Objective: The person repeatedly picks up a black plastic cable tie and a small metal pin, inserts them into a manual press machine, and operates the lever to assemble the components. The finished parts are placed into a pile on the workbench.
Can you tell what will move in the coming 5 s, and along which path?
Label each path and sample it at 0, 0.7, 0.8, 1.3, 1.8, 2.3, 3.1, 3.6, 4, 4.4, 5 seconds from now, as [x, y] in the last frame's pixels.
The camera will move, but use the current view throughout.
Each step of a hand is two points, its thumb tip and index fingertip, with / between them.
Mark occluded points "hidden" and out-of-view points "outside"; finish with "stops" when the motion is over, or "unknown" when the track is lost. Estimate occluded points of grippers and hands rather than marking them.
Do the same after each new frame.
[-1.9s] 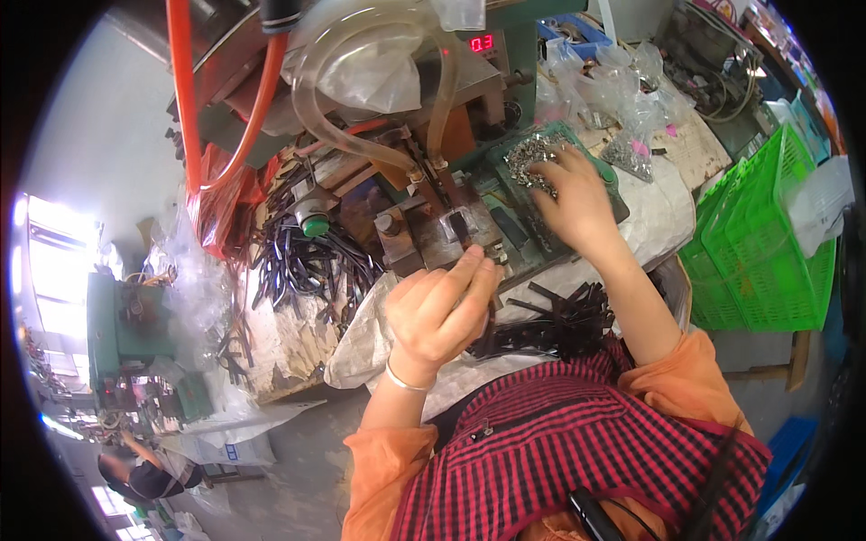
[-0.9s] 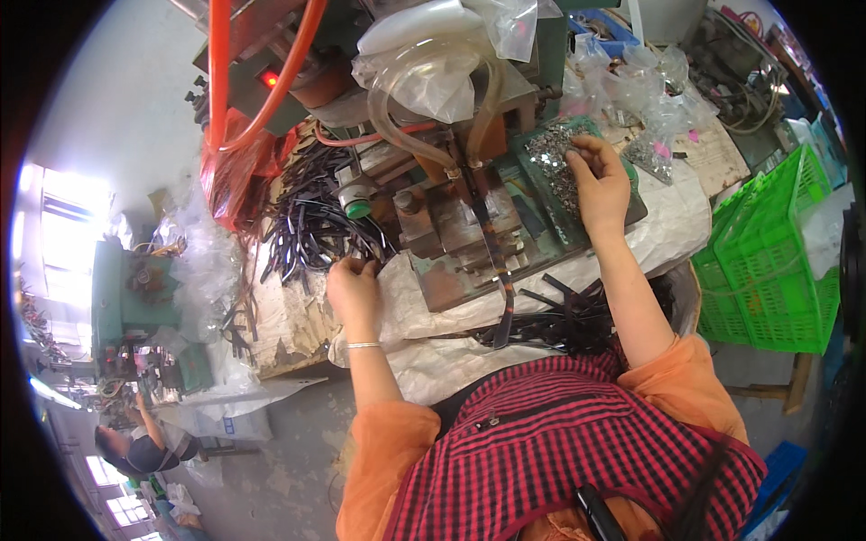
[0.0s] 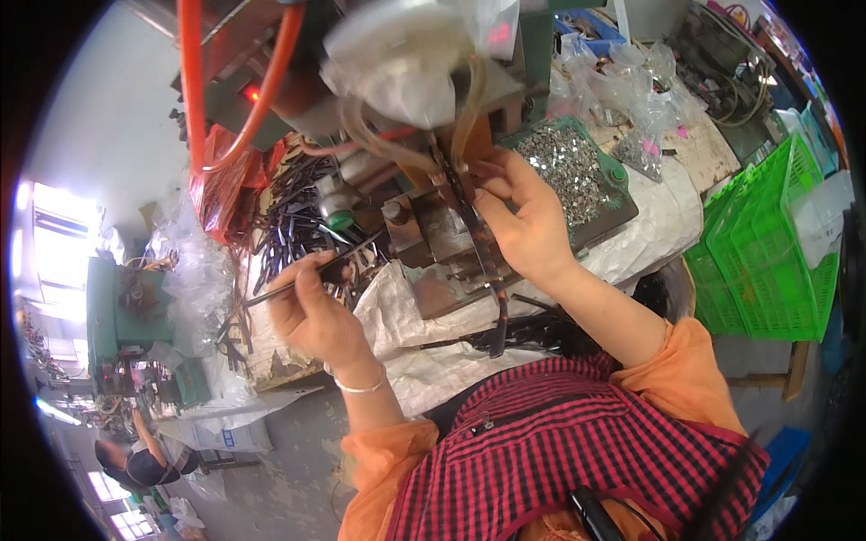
black plastic strip: [317, 269] [466, 253] [341, 280] [488, 272] [486, 266] [486, 266] [484, 259] hidden hidden hidden hidden
black plastic strip: hidden hidden hidden hidden hidden hidden [349, 270] [474, 311] [304, 245] [325, 264] [300, 242]
left hand: [305, 271]/[310, 266] [460, 279]/[455, 274] [355, 244]/[353, 238] [502, 279]/[498, 277] [461, 305]/[459, 300] [328, 270]/[320, 271] [339, 260]/[350, 266] [479, 284]/[472, 277] [308, 233]/[305, 222] [320, 259]/[320, 251] [309, 224]/[301, 219]
right hand: [476, 192]/[473, 150] [498, 205]/[484, 186] [480, 220]/[460, 204] [576, 183]/[578, 172] [538, 170]/[537, 159] [569, 146]/[566, 142] [479, 202]/[482, 172] [464, 224]/[468, 163] [449, 209]/[438, 167] [464, 191]/[461, 178] [476, 195]/[464, 173]

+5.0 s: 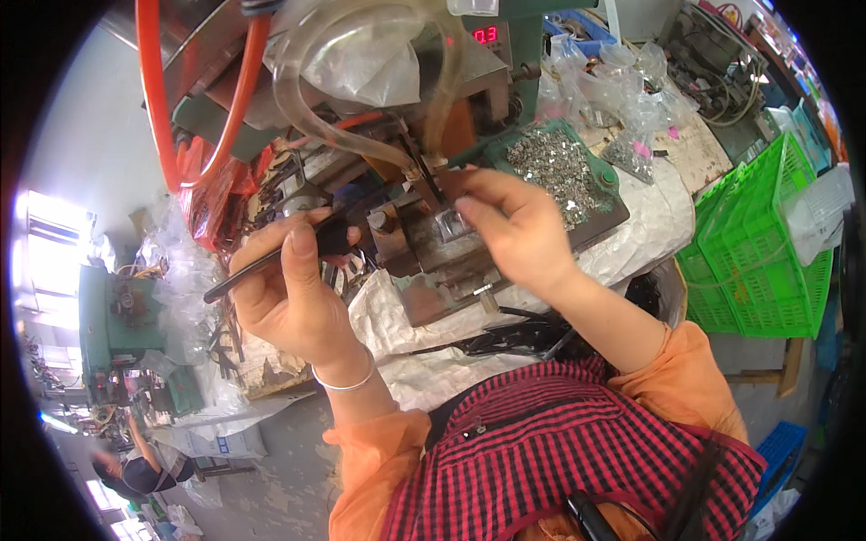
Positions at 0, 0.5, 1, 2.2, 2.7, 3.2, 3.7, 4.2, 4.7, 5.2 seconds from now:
black plastic strip: [287, 252] [297, 282] [437, 287] [474, 268] [474, 268] [474, 268] [473, 266] hidden hidden hidden
black plastic strip: hidden hidden hidden hidden hidden [259, 269] [303, 288] [479, 277] [478, 268] [478, 268]
left hand: [296, 234]/[287, 228] [328, 251]/[316, 249] [447, 287]/[445, 285] [442, 302]/[443, 297] [305, 300]/[297, 305] [266, 253]/[270, 258] [300, 280]/[301, 270] [492, 277]/[484, 278] [407, 325]/[404, 314] [333, 256]/[337, 248]
right hand: [466, 201]/[454, 178] [456, 216]/[428, 176] [522, 203]/[524, 187] [551, 171]/[553, 162] [543, 164]/[542, 150] [584, 195]/[583, 184] [465, 203]/[467, 159] [547, 186]/[546, 166] [539, 178]/[536, 169] [560, 170]/[557, 156]

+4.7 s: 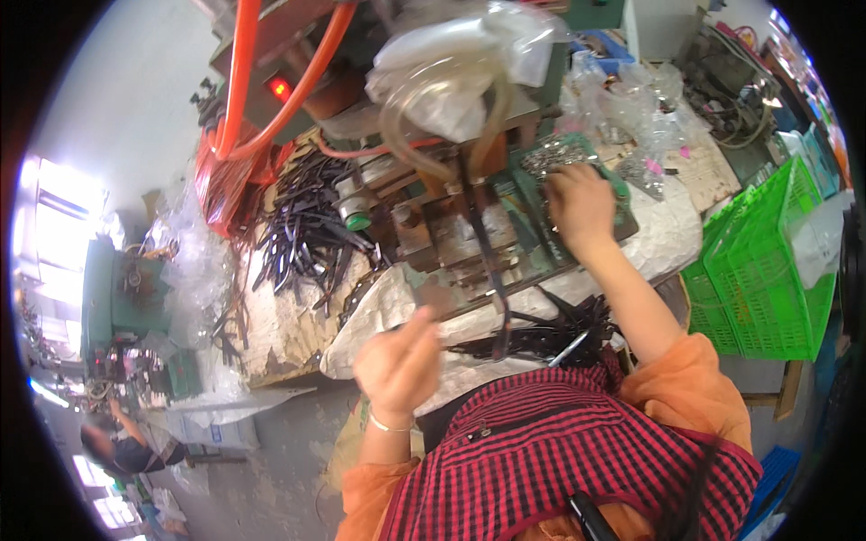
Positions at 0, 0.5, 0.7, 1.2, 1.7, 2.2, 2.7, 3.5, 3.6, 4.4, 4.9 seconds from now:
black plastic strip: hidden hidden hidden [338, 269] [485, 291] [491, 272] [492, 271] [492, 271] [492, 271] hidden hidden
bunch of black plastic strips: [309, 223] [309, 223] [309, 223] [309, 223] [309, 223] [309, 223] [312, 211] [283, 256] [290, 257] stops
left hand: [420, 321]/[419, 310] [347, 253]/[351, 245] [333, 266]/[331, 258] [336, 268]/[335, 263] [487, 290]/[483, 286] [504, 295]/[505, 287] [380, 152]/[374, 152] [350, 260]/[357, 245] [344, 255]/[346, 239] [488, 253]/[514, 272] [369, 312]/[364, 304]
right hand: [554, 189]/[551, 180] [574, 182]/[572, 168] [603, 206]/[599, 197] [487, 210]/[496, 167] [502, 220]/[498, 173] [558, 193]/[556, 184] [565, 167]/[563, 152] [512, 197]/[514, 176] [493, 202]/[500, 172] [567, 197]/[572, 184] [588, 191]/[588, 182]

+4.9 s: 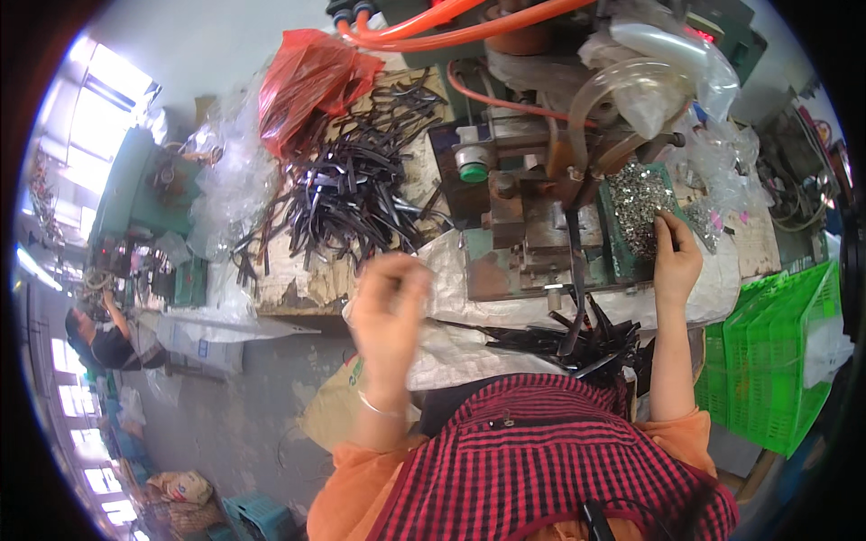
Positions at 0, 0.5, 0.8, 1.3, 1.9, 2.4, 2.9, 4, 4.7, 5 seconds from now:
black plastic strip: hidden hidden [399, 213] [388, 222] [548, 267] [552, 265] [552, 265] hidden hidden hidden
left hand: [425, 273]/[422, 263] [405, 193]/[397, 192] [396, 214]/[387, 208] [392, 218]/[387, 213] [568, 268]/[576, 265] [342, 241]/[336, 237] [392, 209]/[392, 197] [562, 288]/[573, 284] [384, 261]/[385, 256] [398, 196]/[404, 192]
right hand: [656, 219]/[657, 210] [667, 238]/[668, 230] [643, 241]/[646, 226] [570, 204]/[589, 165] [633, 225]/[639, 215] [663, 206]/[662, 198] [688, 263]/[693, 253] [603, 220]/[605, 185] [641, 206]/[643, 201] [643, 216]/[643, 207]

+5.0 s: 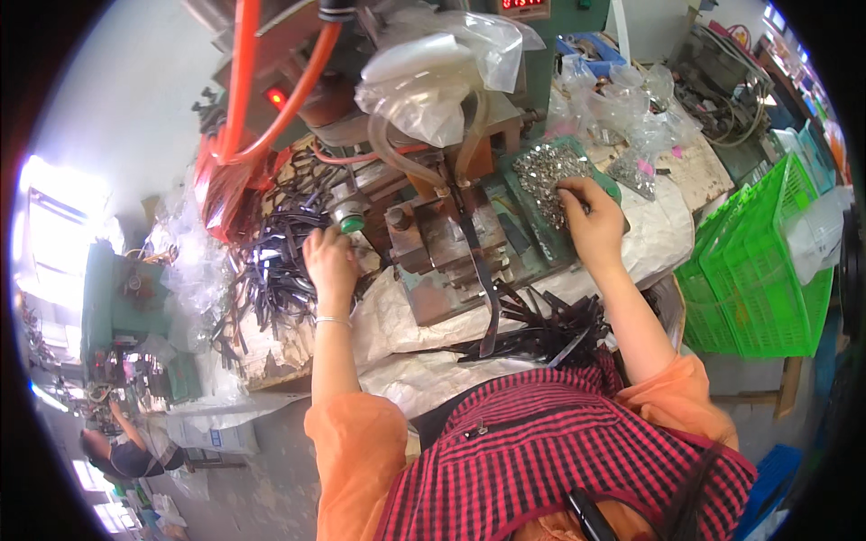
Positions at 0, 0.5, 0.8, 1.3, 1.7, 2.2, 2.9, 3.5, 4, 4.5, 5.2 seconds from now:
black plastic strip: hidden [303, 249] [333, 274] [479, 285] [484, 266] [483, 269] [483, 269] [480, 265] hidden hidden hidden
black plastic strip: hidden hidden hidden hidden hidden hidden [307, 257] [377, 310] [487, 272] [494, 276] [494, 276]
left hand: [340, 248]/[345, 242] [304, 243]/[311, 235] [331, 265]/[336, 262] [493, 296]/[485, 287] [495, 285]/[495, 278] [347, 251]/[349, 240] [314, 252]/[303, 247] [393, 297]/[373, 296] [495, 280]/[495, 277] [295, 312]/[289, 309] [309, 259]/[304, 244]
right hand: [566, 196]/[564, 187] [546, 209]/[542, 195] [482, 210]/[486, 186] [515, 210]/[512, 180] [566, 193]/[565, 185] [553, 182]/[551, 173] [545, 212]/[538, 199] [472, 215]/[477, 175] [563, 205]/[566, 195] [590, 177]/[583, 174] [582, 223]/[578, 213]

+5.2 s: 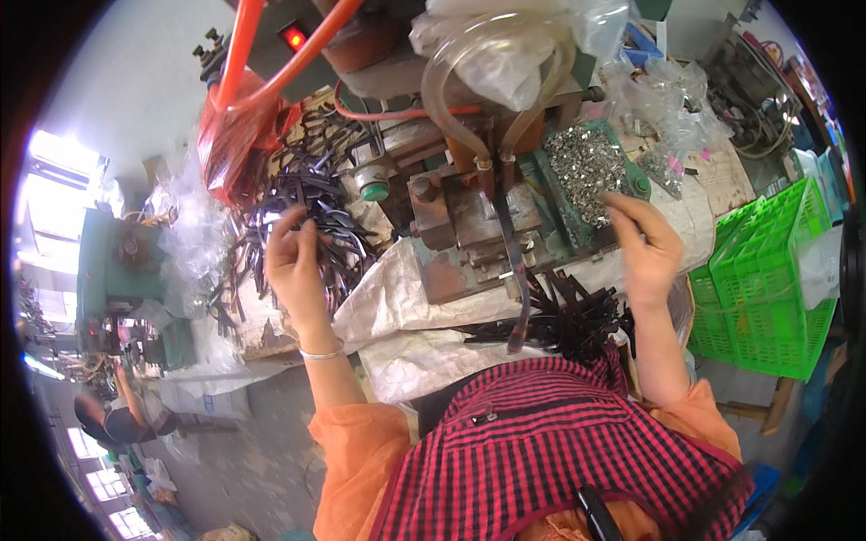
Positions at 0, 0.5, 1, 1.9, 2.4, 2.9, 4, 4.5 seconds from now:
black plastic strip: [292, 225] [337, 246] [510, 289] hidden hidden hidden hidden hidden
left hand: [313, 226]/[308, 211] [345, 245]/[338, 240] [537, 347]/[537, 339] [413, 294]/[405, 281] [298, 208]/[292, 203] [326, 218]/[324, 228] [528, 264]/[522, 258] [403, 307]/[399, 296]
right hand: [611, 211]/[608, 200] [506, 186]/[515, 143] [579, 190]/[584, 167] [630, 164]/[627, 154] [599, 148]/[596, 137] [597, 185]/[595, 167] [600, 169]/[605, 163] [621, 172]/[617, 164]

